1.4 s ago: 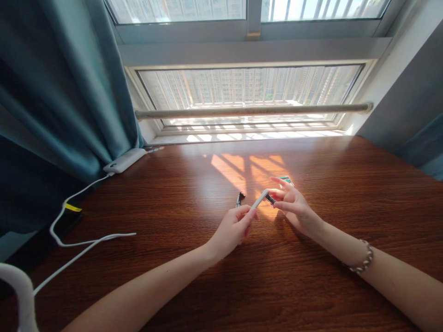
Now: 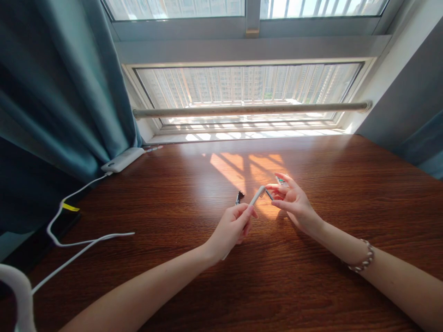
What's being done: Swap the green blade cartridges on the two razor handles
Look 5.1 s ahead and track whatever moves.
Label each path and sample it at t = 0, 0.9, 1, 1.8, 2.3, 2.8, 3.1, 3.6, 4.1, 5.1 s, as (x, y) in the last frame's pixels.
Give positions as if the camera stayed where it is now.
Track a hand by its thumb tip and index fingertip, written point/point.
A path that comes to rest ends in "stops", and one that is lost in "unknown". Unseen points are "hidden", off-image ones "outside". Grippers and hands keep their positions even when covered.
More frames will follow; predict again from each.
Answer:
white toothbrush: (250, 207) (256, 215) (255, 214) (249, 208) stops
left hand: (254, 208)/(258, 219) (260, 214)/(264, 229) (260, 213)/(263, 227) (255, 208)/(259, 220) (257, 210)/(259, 222) (254, 210)/(256, 219) (257, 212)/(258, 222) (256, 212)/(257, 222) (256, 210)/(259, 220) (257, 209)/(259, 218)

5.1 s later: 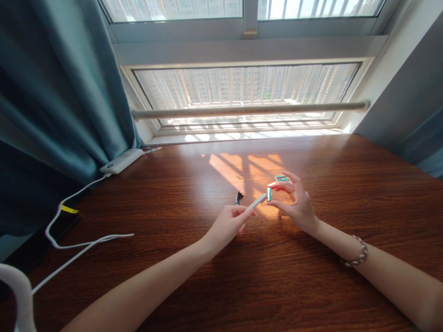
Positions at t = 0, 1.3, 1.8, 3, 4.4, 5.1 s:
green and black blade cartridge: (269, 195) (268, 197) (268, 199) (267, 202) (258, 214) (258, 214)
right hand: (269, 203)/(283, 174) (269, 207)/(279, 178) (269, 211)/(279, 179) (269, 213)/(280, 181) (260, 223)/(259, 212) (260, 223)/(256, 219)

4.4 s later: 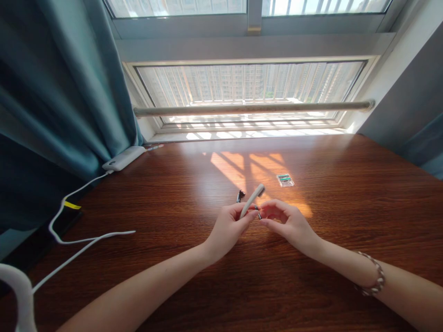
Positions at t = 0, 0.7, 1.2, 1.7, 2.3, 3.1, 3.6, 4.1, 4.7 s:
green and black blade cartridge: (259, 213) (260, 213) (266, 203) (269, 200) (270, 199) (268, 198) (268, 203) (264, 211) (265, 206)
left hand: (258, 212)/(259, 219) (259, 216)/(262, 220) (252, 206)/(258, 215) (254, 206)/(258, 215) (254, 206)/(259, 214) (253, 204)/(257, 213) (259, 210)/(257, 214) (258, 209)/(256, 216) (254, 205)/(259, 218)
right hand: (261, 223)/(260, 211) (261, 222)/(257, 218) (267, 209)/(263, 205) (269, 206)/(266, 203) (270, 204)/(267, 201) (269, 205)/(267, 199) (267, 211)/(265, 204) (264, 216)/(263, 210) (265, 212)/(264, 206)

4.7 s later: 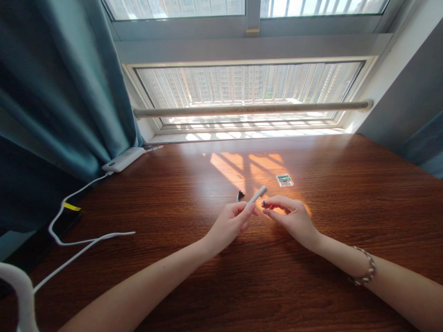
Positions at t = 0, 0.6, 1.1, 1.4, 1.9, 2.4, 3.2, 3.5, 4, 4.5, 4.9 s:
white toothbrush: (249, 204) (250, 203) (251, 205) (250, 204) (251, 204) (251, 205) (249, 204) (249, 204) (252, 208) (242, 203) (256, 217)
green and black blade cartridge: (265, 206) (266, 201) (267, 202) (266, 201) (266, 201) (267, 200) (266, 199) (265, 200) (267, 199) (268, 196) (291, 168)
left hand: (254, 205)/(258, 218) (253, 204)/(258, 218) (254, 205)/(259, 218) (254, 204)/(259, 216) (255, 205)/(260, 216) (255, 205)/(259, 218) (254, 204)/(253, 218) (254, 203)/(253, 219) (257, 207)/(256, 221) (251, 201)/(251, 210) (263, 203)/(263, 212)
right hand: (265, 211)/(263, 206) (267, 209)/(265, 204) (267, 208)/(264, 204) (267, 208)/(264, 204) (266, 208)/(265, 204) (267, 207)/(265, 203) (265, 206)/(265, 204) (266, 207)/(265, 205) (266, 206)/(265, 204) (269, 204)/(266, 200) (292, 172)/(289, 170)

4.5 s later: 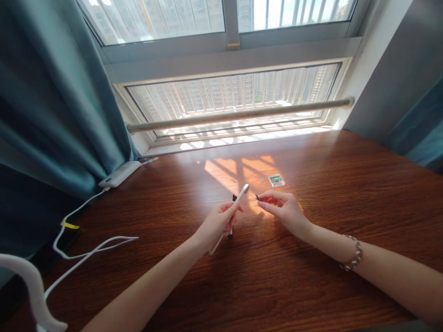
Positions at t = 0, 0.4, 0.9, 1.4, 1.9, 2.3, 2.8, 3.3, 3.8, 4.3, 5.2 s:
white toothbrush: (233, 206) (247, 218) (261, 219) stops
green and black blade cartridge: (258, 197) (279, 168) (273, 178) (267, 183) (271, 179) (275, 174) (264, 197) (262, 196) (260, 197) (260, 198) (265, 203)
clear plastic cartridge case: (276, 181) (276, 181) (278, 181) (270, 186) (269, 183) (266, 191) (258, 192) (258, 191) (258, 191) (259, 190) (264, 198)
green and black blade cartridge: (275, 177) (275, 177) hidden hidden hidden (264, 185) (256, 186) (255, 186) (256, 185) (258, 184) (266, 193)
left hand: (242, 203)/(244, 212) (254, 204)/(255, 213) (264, 205)/(259, 219) (265, 198)/(257, 201) (269, 191)/(265, 180) (266, 201)/(259, 187) (260, 204)/(252, 190) (261, 203)/(250, 189) (261, 204)/(250, 188) (261, 202)/(252, 187) (262, 205)/(259, 189)
right hand: (259, 204)/(257, 201) (280, 172)/(278, 170) (275, 187)/(275, 185) (274, 194)/(274, 193) (275, 188)/(275, 187) (277, 175)/(273, 164) (264, 192)/(267, 196) (266, 189)/(262, 195) (266, 192)/(264, 186) (263, 193)/(263, 197) (265, 194)/(266, 194)

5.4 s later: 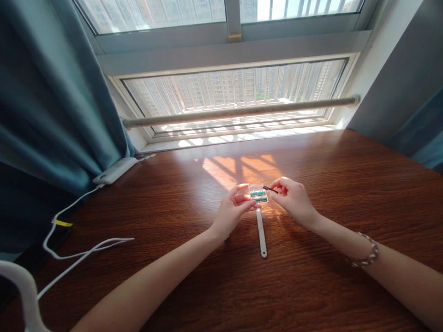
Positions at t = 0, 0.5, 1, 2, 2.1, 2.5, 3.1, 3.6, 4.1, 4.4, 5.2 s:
white toothbrush: (260, 224) (260, 224) (260, 224) (257, 206) (259, 206) (305, 183) (290, 208) (287, 209) (291, 206) (291, 199) (288, 200)
green and black blade cartridge: (260, 200) (258, 199) (273, 183) (277, 184) stops
clear plastic cartridge case: (258, 195) (257, 193) (273, 179) (278, 181) stops
green and black blade cartridge: (271, 190) (270, 197) (270, 204) (270, 204) (270, 204) (270, 204) (276, 215) (275, 216) (271, 211) (260, 198) (261, 201)
left hand: (257, 202)/(251, 187) (255, 201)/(250, 186) (258, 205)/(258, 203) (260, 217)/(254, 222) (262, 219)/(256, 226) (277, 215)/(261, 206) (276, 225)/(277, 208) (276, 228)/(271, 202) (274, 226)/(271, 203) (264, 210)/(260, 190) (265, 212)/(262, 197)
right hand: (268, 192)/(270, 192) (267, 202)/(263, 185) (273, 186)/(279, 168) (258, 205)/(257, 212) (257, 208)/(256, 215) (297, 178)/(293, 182) (277, 211)/(284, 218) (276, 212)/(279, 218) (286, 200)/(281, 214) (289, 203)/(299, 215) (283, 202)/(296, 211)

